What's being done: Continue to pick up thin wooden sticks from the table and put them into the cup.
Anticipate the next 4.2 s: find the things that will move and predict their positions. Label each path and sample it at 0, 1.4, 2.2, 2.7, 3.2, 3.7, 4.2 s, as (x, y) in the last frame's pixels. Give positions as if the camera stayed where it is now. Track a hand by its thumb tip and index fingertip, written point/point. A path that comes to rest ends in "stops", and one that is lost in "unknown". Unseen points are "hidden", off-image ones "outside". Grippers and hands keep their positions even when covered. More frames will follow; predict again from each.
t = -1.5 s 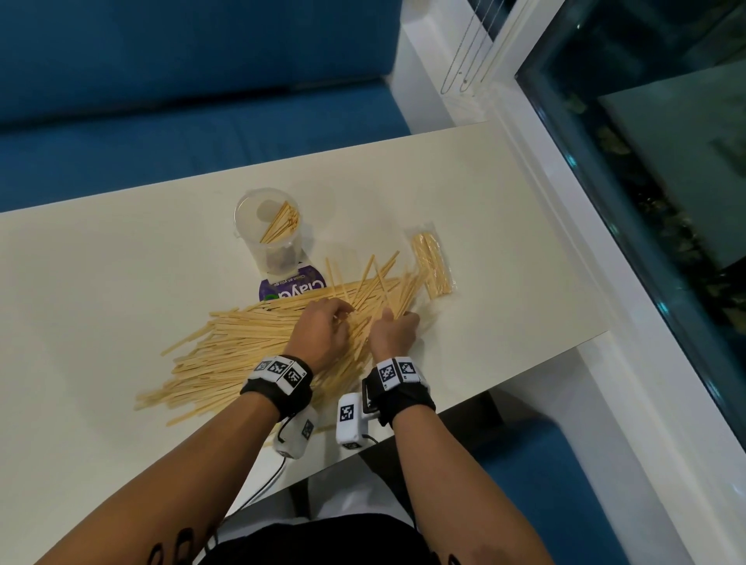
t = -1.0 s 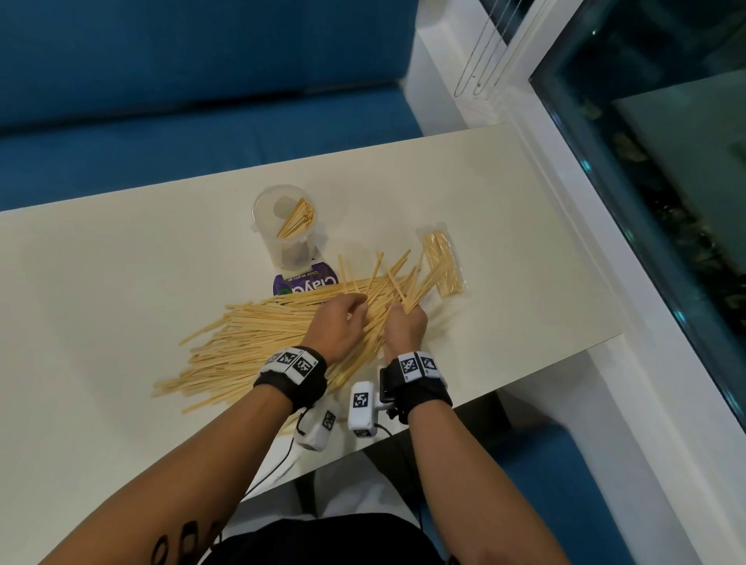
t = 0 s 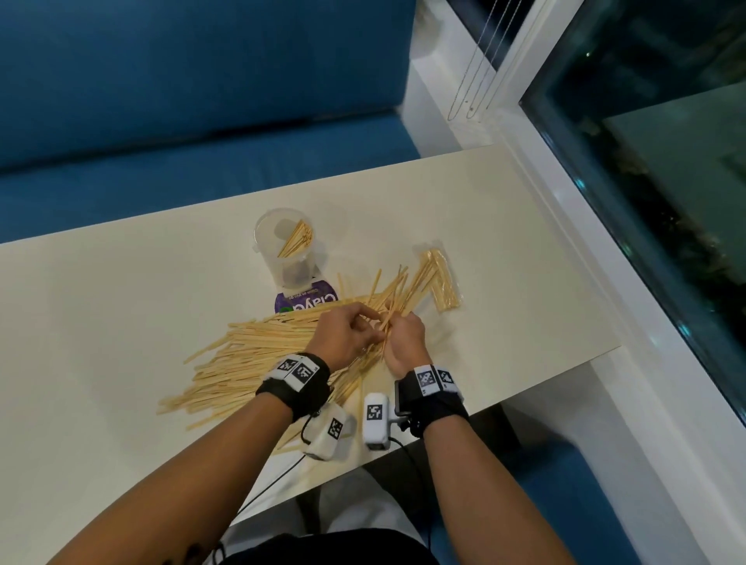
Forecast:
bunch of thin wooden sticks: (396, 312) (350, 234) (278, 296) (255, 295) (263, 267) (281, 242) (281, 250)
left hand: (384, 335)/(379, 323) (326, 293)/(349, 283) (276, 291)/(296, 293) (271, 284)/(269, 299) (259, 257)/(269, 276) (294, 265)/(264, 208) (289, 261)/(265, 209)
right hand: (391, 316)/(386, 310) (320, 220)/(312, 266) (215, 284)/(252, 279) (234, 249)/(237, 263) (272, 247)/(264, 245) (290, 220)/(284, 220) (292, 255)/(290, 250)

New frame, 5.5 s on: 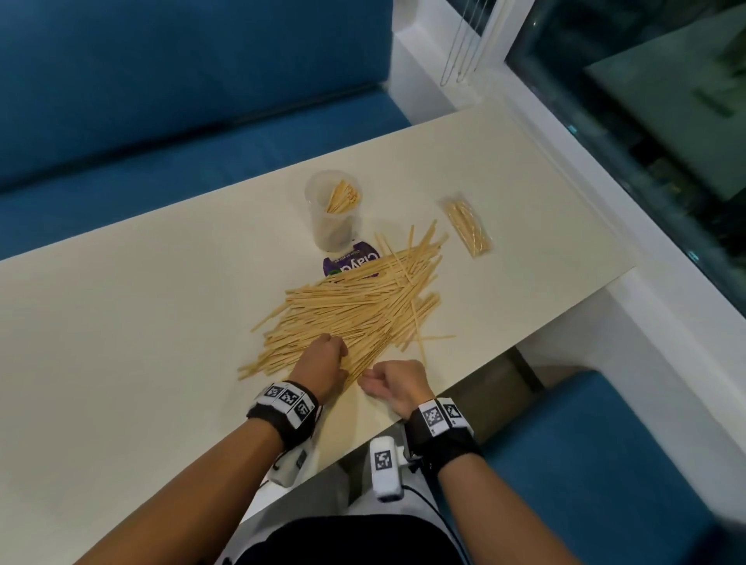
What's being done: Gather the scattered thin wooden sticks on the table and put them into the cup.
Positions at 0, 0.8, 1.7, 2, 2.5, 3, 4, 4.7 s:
bunch of thin wooden sticks: hidden (365, 337) (372, 318) (374, 309) (356, 299) (360, 288) (378, 285) (386, 269)
left hand: (344, 373)/(345, 356) (337, 357)/(350, 354) (368, 338)/(365, 340) (362, 329)/(367, 339) (362, 306)/(359, 316) (367, 299)/(364, 310) (384, 297)/(384, 305) (390, 283)/(385, 294)
right hand: (373, 376)/(371, 376) (350, 357)/(366, 359) (359, 334)/(374, 343) (362, 319)/(372, 340) (392, 320)/(379, 324) (405, 298)/(414, 293) (419, 218)/(430, 202) (381, 257)/(381, 253)

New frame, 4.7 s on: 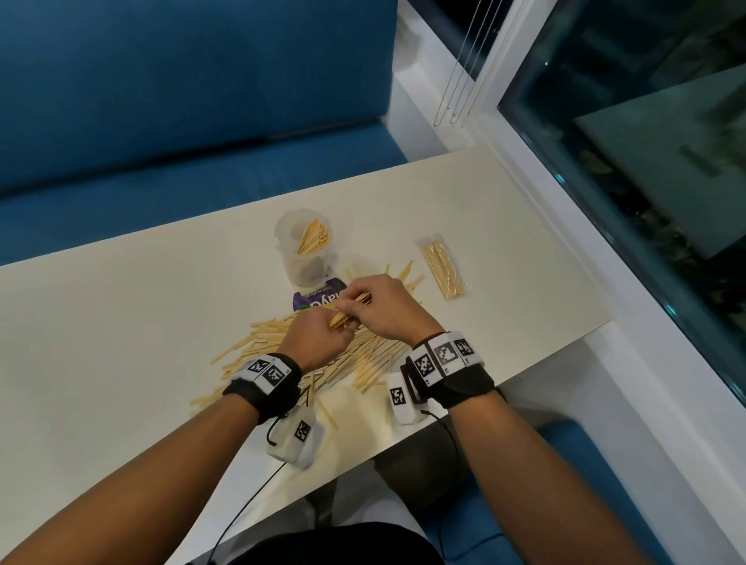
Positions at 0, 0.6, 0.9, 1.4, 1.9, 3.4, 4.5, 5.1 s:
bunch of thin wooden sticks: (345, 315) (373, 285) (364, 290) (381, 279) (362, 294) (297, 251) hidden hidden
left hand: (349, 329)/(341, 341) (343, 271)/(355, 305) (337, 283)/(342, 307) (315, 309)/(325, 306) (313, 282)/(336, 298) (313, 261)/(277, 212) (315, 379)/(290, 390) (290, 379)/(290, 365)
right hand: (338, 304)/(339, 300) (391, 275)/(393, 269) (373, 284)/(375, 276) (408, 266)/(409, 261) (379, 283)/(381, 275) (302, 239)/(297, 234) (366, 394)/(358, 391) (331, 403)/(331, 393)

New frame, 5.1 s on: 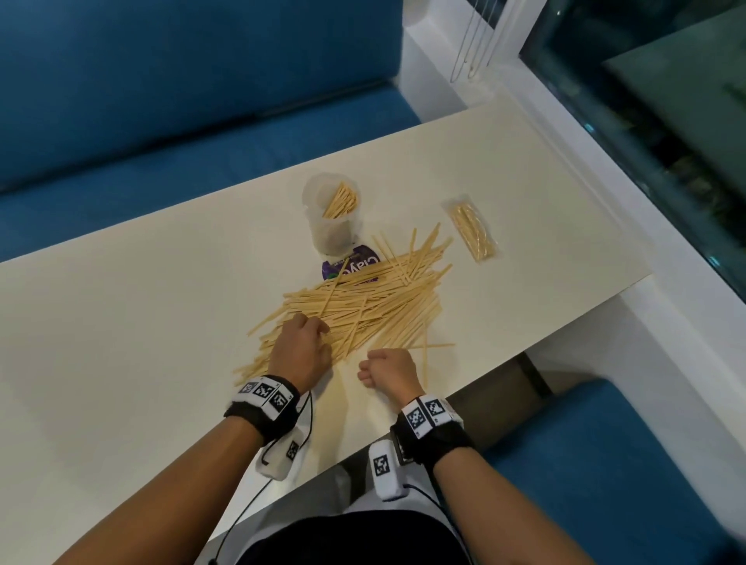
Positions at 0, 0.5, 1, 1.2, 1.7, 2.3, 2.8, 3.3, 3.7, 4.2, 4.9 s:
bunch of thin wooden sticks: hidden hidden hidden hidden (309, 351) (307, 341) (315, 300) (328, 256) (333, 235) (334, 243) (317, 266)
left hand: (327, 346)/(325, 333) (308, 359)/(303, 341) (327, 380)/(303, 349) (315, 371)/(306, 354) (306, 365)/(300, 353) (305, 350)/(301, 343) (258, 311)/(226, 284) (341, 321)/(330, 315) (333, 295)/(336, 304) (298, 263)/(327, 279) (294, 275)/(302, 301)
right hand: (368, 367)/(367, 359) (360, 350)/(346, 336) (339, 363)/(328, 341) (334, 361)/(327, 345) (330, 347)/(323, 350) (335, 343)/(324, 344) (329, 312)/(310, 309) (323, 267)/(316, 265) (316, 235)/(313, 250) (318, 237)/(295, 258) (340, 196)/(344, 169)

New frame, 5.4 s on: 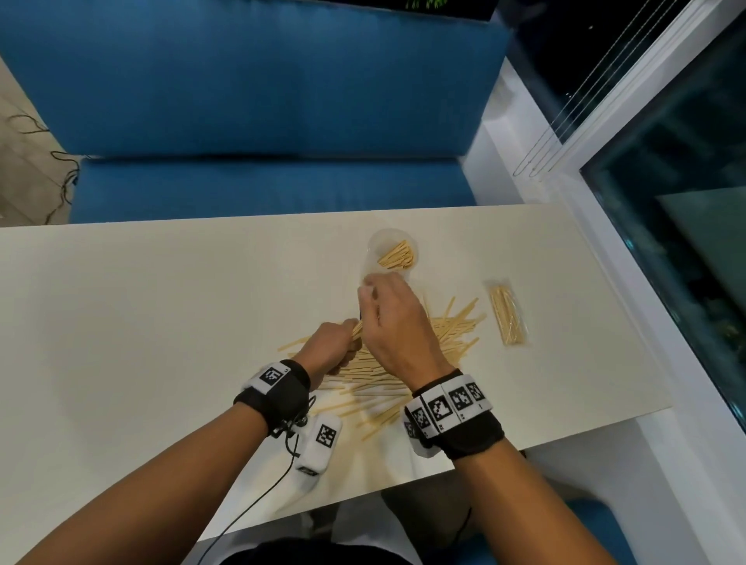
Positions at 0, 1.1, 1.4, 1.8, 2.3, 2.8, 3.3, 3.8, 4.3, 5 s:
bunch of thin wooden sticks: (358, 328) (344, 332) (420, 228) (386, 262) (388, 259) hidden hidden hidden hidden hidden
bunch of thin wooden sticks: hidden hidden hidden hidden hidden hidden (330, 366) (329, 356) (335, 355) (355, 337)
left hand: (353, 321)/(350, 344) (332, 315)/(341, 352) (317, 371)/(312, 372) (299, 423)/(304, 394) (303, 402)/(305, 366) (314, 379)/(313, 369) (310, 371)/(312, 365) (306, 366)/(314, 357) (331, 363)/(322, 357) (341, 351)/(329, 362)
right hand: (366, 293)/(365, 285) (356, 321)/(348, 319) (439, 220)/(434, 214) (394, 259)/(383, 255) (405, 248)/(393, 243) (370, 369)/(354, 377) (350, 387)/(344, 371) (344, 362)/(344, 356) (350, 351)/(345, 357) (392, 312)/(380, 295)

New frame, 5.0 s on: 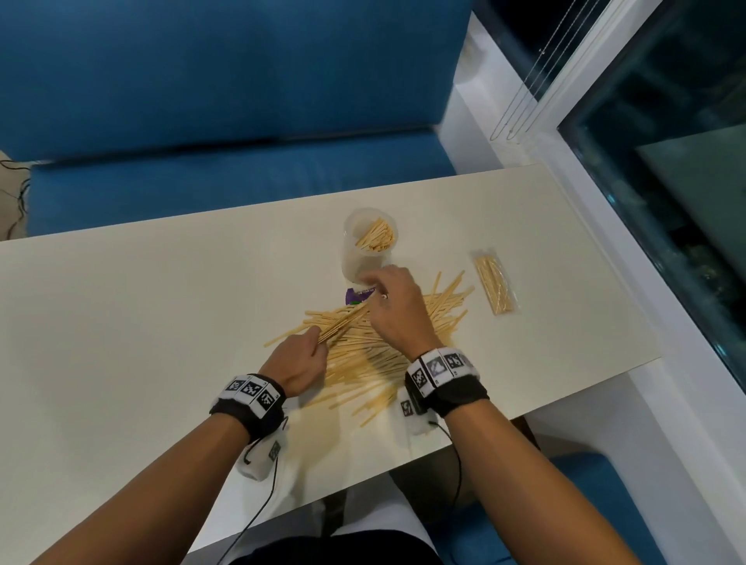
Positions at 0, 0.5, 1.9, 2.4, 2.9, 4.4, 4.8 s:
bunch of thin wooden sticks: (342, 325) (339, 328) (323, 314) (340, 311) (336, 293) (369, 239) hidden
left hand: (329, 341)/(317, 354) (344, 331)/(330, 354) (331, 330)/(328, 343) (359, 318)/(344, 330) (308, 276)/(329, 309) (372, 258)/(347, 218) (359, 261)/(343, 217)
right hand: (376, 296)/(362, 280) (355, 299)/(345, 296) (322, 305)/(318, 306) (350, 301)/(346, 297) (355, 274)/(349, 273) (383, 245)/(377, 223) (351, 238)/(347, 227)

